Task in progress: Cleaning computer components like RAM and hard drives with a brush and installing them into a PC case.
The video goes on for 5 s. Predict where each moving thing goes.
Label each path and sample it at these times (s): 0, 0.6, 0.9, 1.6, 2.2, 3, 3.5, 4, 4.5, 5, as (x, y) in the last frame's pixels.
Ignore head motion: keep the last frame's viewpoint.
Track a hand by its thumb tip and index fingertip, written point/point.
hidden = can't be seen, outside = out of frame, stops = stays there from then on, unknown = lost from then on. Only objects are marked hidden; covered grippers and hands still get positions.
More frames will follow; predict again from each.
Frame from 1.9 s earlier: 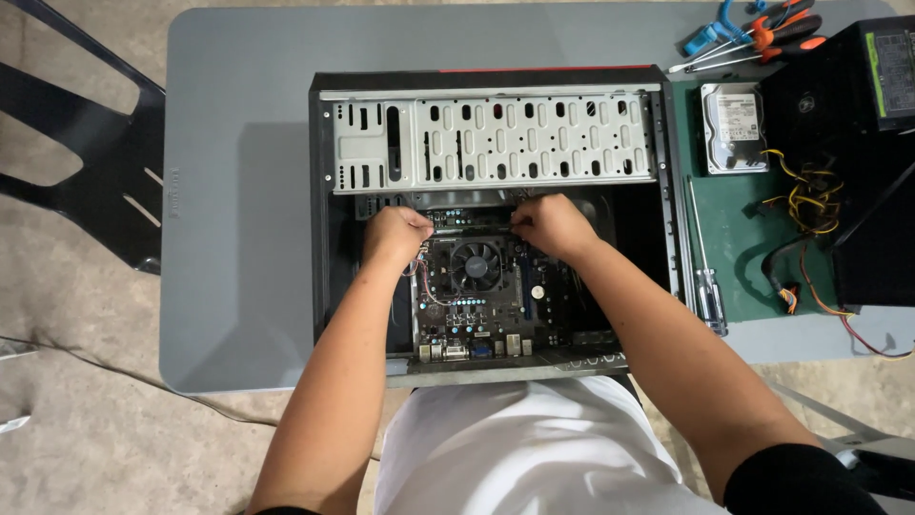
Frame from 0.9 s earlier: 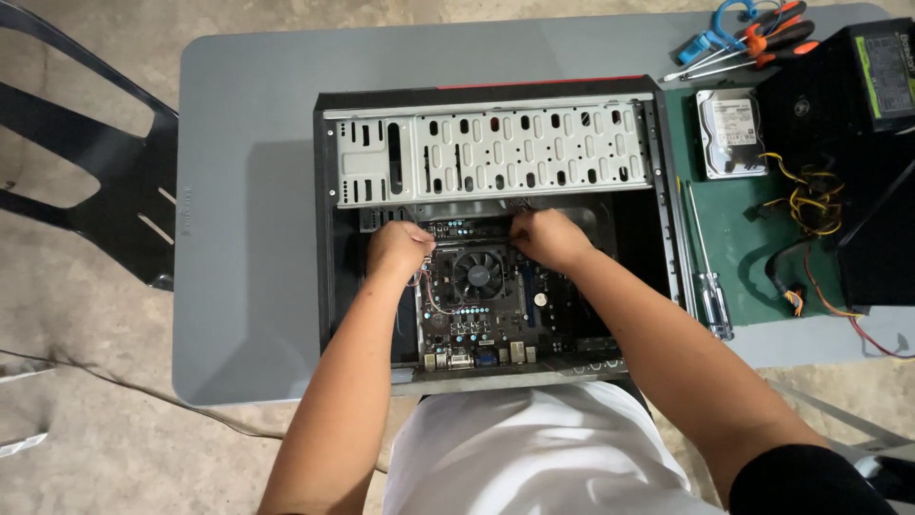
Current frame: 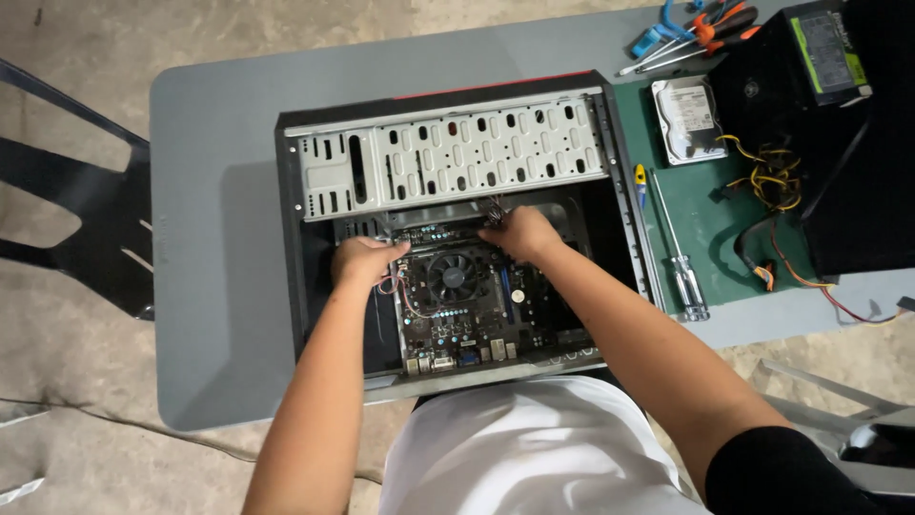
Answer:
RAM stick: (445, 243) (441, 246) (442, 247) (440, 248) (440, 250) (459, 247) (474, 245) stops
hard drive with silver top and blue circuit board: (689, 120) (689, 120) (689, 120) (689, 120) (689, 120) (689, 120) (689, 120) (689, 120) (693, 118) (712, 135)
paintbrush with blue and yellow handle: (645, 215) (645, 215) (645, 215) (645, 215) (645, 215) (645, 215) (639, 257) (758, 242) (790, 264) (855, 275)
left hand: (406, 247)/(388, 251) (399, 252)/(389, 271) (398, 251)/(390, 272) (401, 252)/(391, 259) (397, 255)/(393, 265) (537, 225)/(508, 244) (732, 156)/(700, 123) (739, 135)/(671, 106) (747, 140)/(681, 92) (784, 120)/(688, 119)
right hand: (483, 238)/(509, 252) (478, 241)/(502, 245) (480, 239)/(501, 243) (475, 232)/(493, 236) (499, 245)/(499, 235) (693, 182)/(692, 183) (637, 251)/(639, 255) (768, 265)/(770, 277) (791, 294)/(798, 298) (823, 286)/(815, 269)

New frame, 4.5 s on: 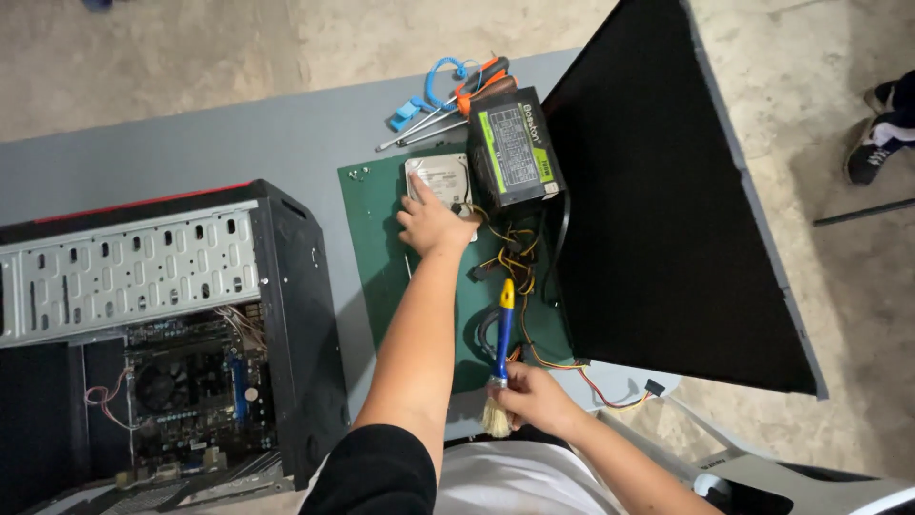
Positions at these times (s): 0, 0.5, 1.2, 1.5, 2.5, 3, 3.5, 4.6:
hard drive with silver top and blue circuit board: (440, 193) (418, 225) (415, 348) (424, 361) (449, 353) (437, 338) (441, 341) (452, 352)
paintbrush with blue and yellow handle: (502, 356) (555, 370) (500, 389) (497, 391) (537, 365) (541, 380) (549, 360) (552, 324)
left hand: (483, 219)/(407, 174) (435, 228)/(391, 210) (388, 327)/(431, 332) (397, 335)/(438, 340) (441, 323)/(475, 334) (420, 309)/(457, 319) (434, 318)/(460, 318) (455, 319)/(474, 322)
right hand: (491, 393)/(499, 396) (517, 385)/(510, 367) (413, 420)/(419, 404) (411, 406)/(415, 400) (455, 359)/(464, 356) (469, 371)/(471, 370) (483, 355)/(482, 355) (484, 312)/(485, 312)

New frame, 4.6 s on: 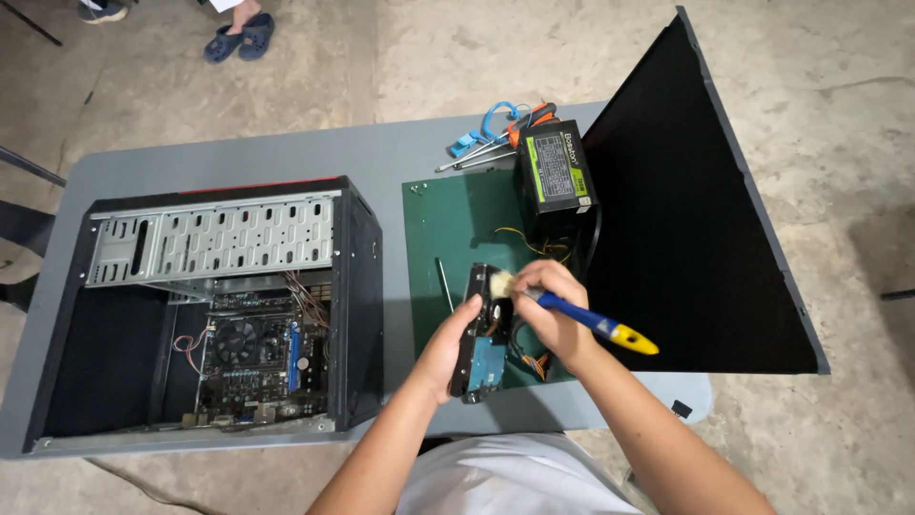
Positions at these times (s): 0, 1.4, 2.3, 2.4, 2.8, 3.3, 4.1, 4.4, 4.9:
hard drive with silver top and blue circuit board: (483, 332) (485, 342) (484, 339) (476, 336) (483, 337) (489, 345) (476, 342) (475, 343) (462, 334)
paintbrush with blue and yellow handle: (575, 313) (578, 315) (577, 323) (569, 340) (559, 395) (575, 348) (601, 339) (574, 325) (555, 349)
left hand: (489, 291)/(505, 303) (494, 299)/(509, 314) (488, 296)/(492, 287) (482, 303)/(494, 306) (484, 316)/(489, 299) (490, 306)/(500, 296) (453, 302)/(505, 332) (463, 302)/(507, 333) (443, 292)/(489, 327)
right hand: (515, 292)/(515, 291) (509, 298)/(511, 299) (516, 297)/(516, 296) (507, 310)/(507, 309) (496, 390)/(492, 394) (509, 344)/(510, 346) (531, 327)/(531, 330) (509, 305)/(512, 304) (500, 333)/(504, 333)

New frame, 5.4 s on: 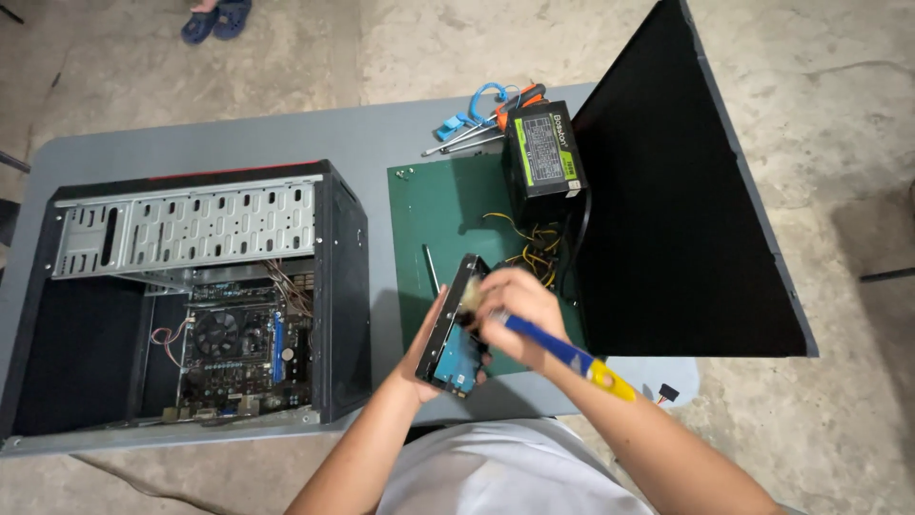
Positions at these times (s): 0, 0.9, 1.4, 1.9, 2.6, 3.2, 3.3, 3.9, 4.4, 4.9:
hard drive with silver top and blue circuit board: (456, 326) (475, 336) (476, 335) (472, 329) (463, 311) (471, 316) (475, 320) (471, 320) (466, 312) (486, 315)
paintbrush with blue and yellow handle: (549, 345) (602, 317) (616, 274) (552, 310) (528, 362) (521, 355) (520, 334) (549, 339) (567, 352) (581, 348)
left hand: (444, 287)/(485, 324) (465, 311)/(460, 290) (459, 308)/(483, 314) (461, 288)/(489, 305) (439, 278)/(471, 291) (419, 280)/(476, 293) (417, 286)/(474, 296) (426, 276)/(469, 283) (465, 286)/(468, 282) (482, 278)/(483, 282)
right hand: (481, 315)/(481, 315) (518, 318)/(523, 328) (541, 274)/(549, 256) (493, 303)/(491, 299) (464, 364)/(462, 362) (466, 373)/(461, 368) (469, 347)/(461, 341) (480, 343)/(477, 343) (497, 357)/(496, 350) (512, 339)/(510, 339)

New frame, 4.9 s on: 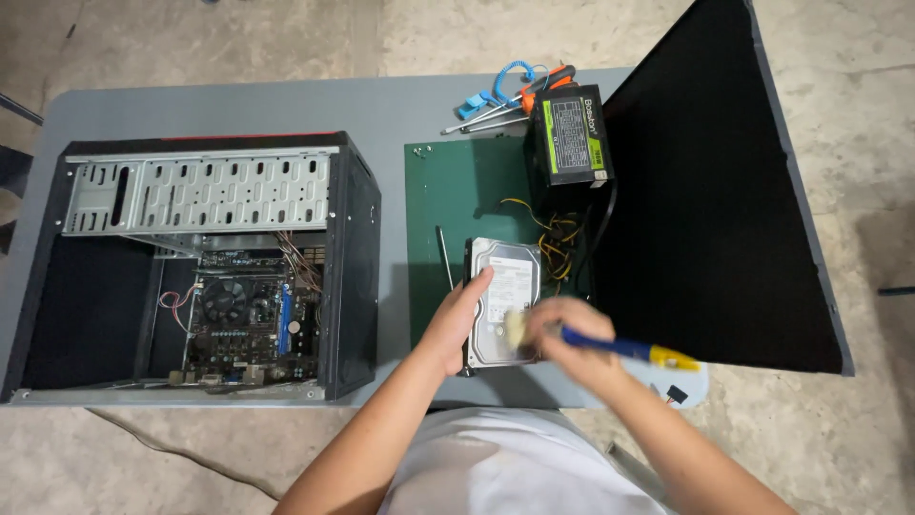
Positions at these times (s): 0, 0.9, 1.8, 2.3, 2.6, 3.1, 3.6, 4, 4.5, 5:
hard drive with silver top and blue circuit board: (503, 303) (502, 311) (498, 309) (504, 297) (495, 317) (486, 333) (476, 323) (458, 293) (451, 284) (458, 289)
paintbrush with blue and yellow handle: (600, 345) (617, 287) (626, 300) (638, 293) (641, 281) (640, 274) (623, 292) (621, 310) (567, 373) (595, 341)
left hand: (502, 265)/(502, 269) (516, 321)/(512, 297) (490, 327)/(515, 291) (493, 332)/(499, 309) (502, 292)/(481, 284) (483, 298)/(492, 303) (472, 291)/(486, 295) (441, 262)/(458, 265) (424, 264)/(442, 263) (430, 266)/(450, 268)
right hand: (528, 330)/(527, 330) (552, 261)/(550, 259) (545, 299)/(541, 287) (562, 278)/(562, 269) (559, 267)/(564, 262) (551, 278)/(550, 270) (539, 309)/(539, 305) (527, 308)/(532, 300) (494, 358)/(491, 355) (519, 313)/(519, 311)

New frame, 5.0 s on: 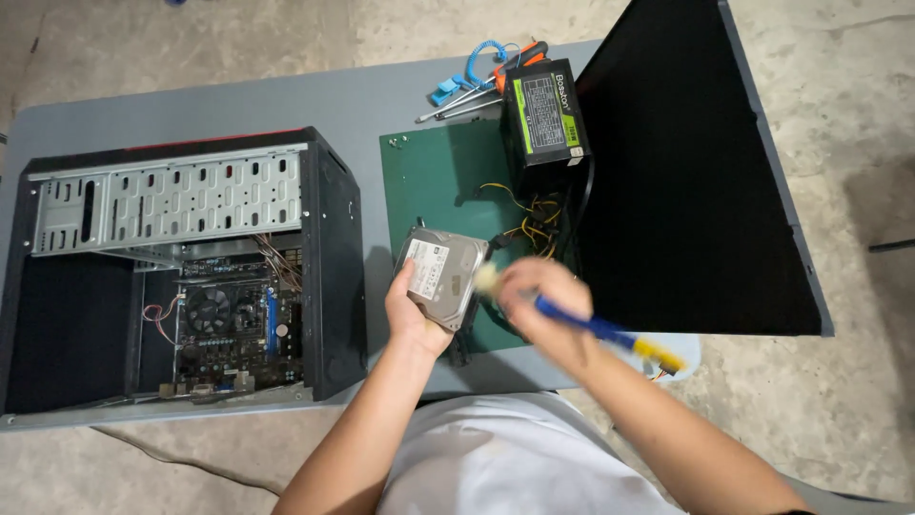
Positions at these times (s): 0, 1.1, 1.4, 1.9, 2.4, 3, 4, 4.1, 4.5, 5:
hard drive with silver top and blue circuit board: (443, 279) (457, 282) (451, 277) (454, 274) (476, 283) (473, 288) (464, 302) (459, 304) (366, 326) (172, 322)
paintbrush with blue and yellow handle: (579, 320) (614, 277) (627, 306) (582, 363) (592, 282) (574, 266) (545, 308) (553, 293) (530, 293) (482, 310)
left hand: (412, 258)/(434, 258) (430, 255)/(448, 260) (417, 253)/(439, 255) (424, 252)/(445, 254) (448, 240)/(480, 255) (452, 277)/(495, 277) (451, 287)/(489, 288) (452, 294)/(485, 292) (337, 320)/(394, 306) (161, 312)/(199, 310)
right hand: (501, 299)/(501, 297) (524, 268)/(525, 257) (528, 310)/(528, 303) (506, 348)/(497, 343) (510, 293)/(504, 267) (514, 253)/(512, 244) (477, 285)/(474, 279) (494, 273)/(492, 271) (508, 322)/(507, 306) (489, 345)/(502, 323)

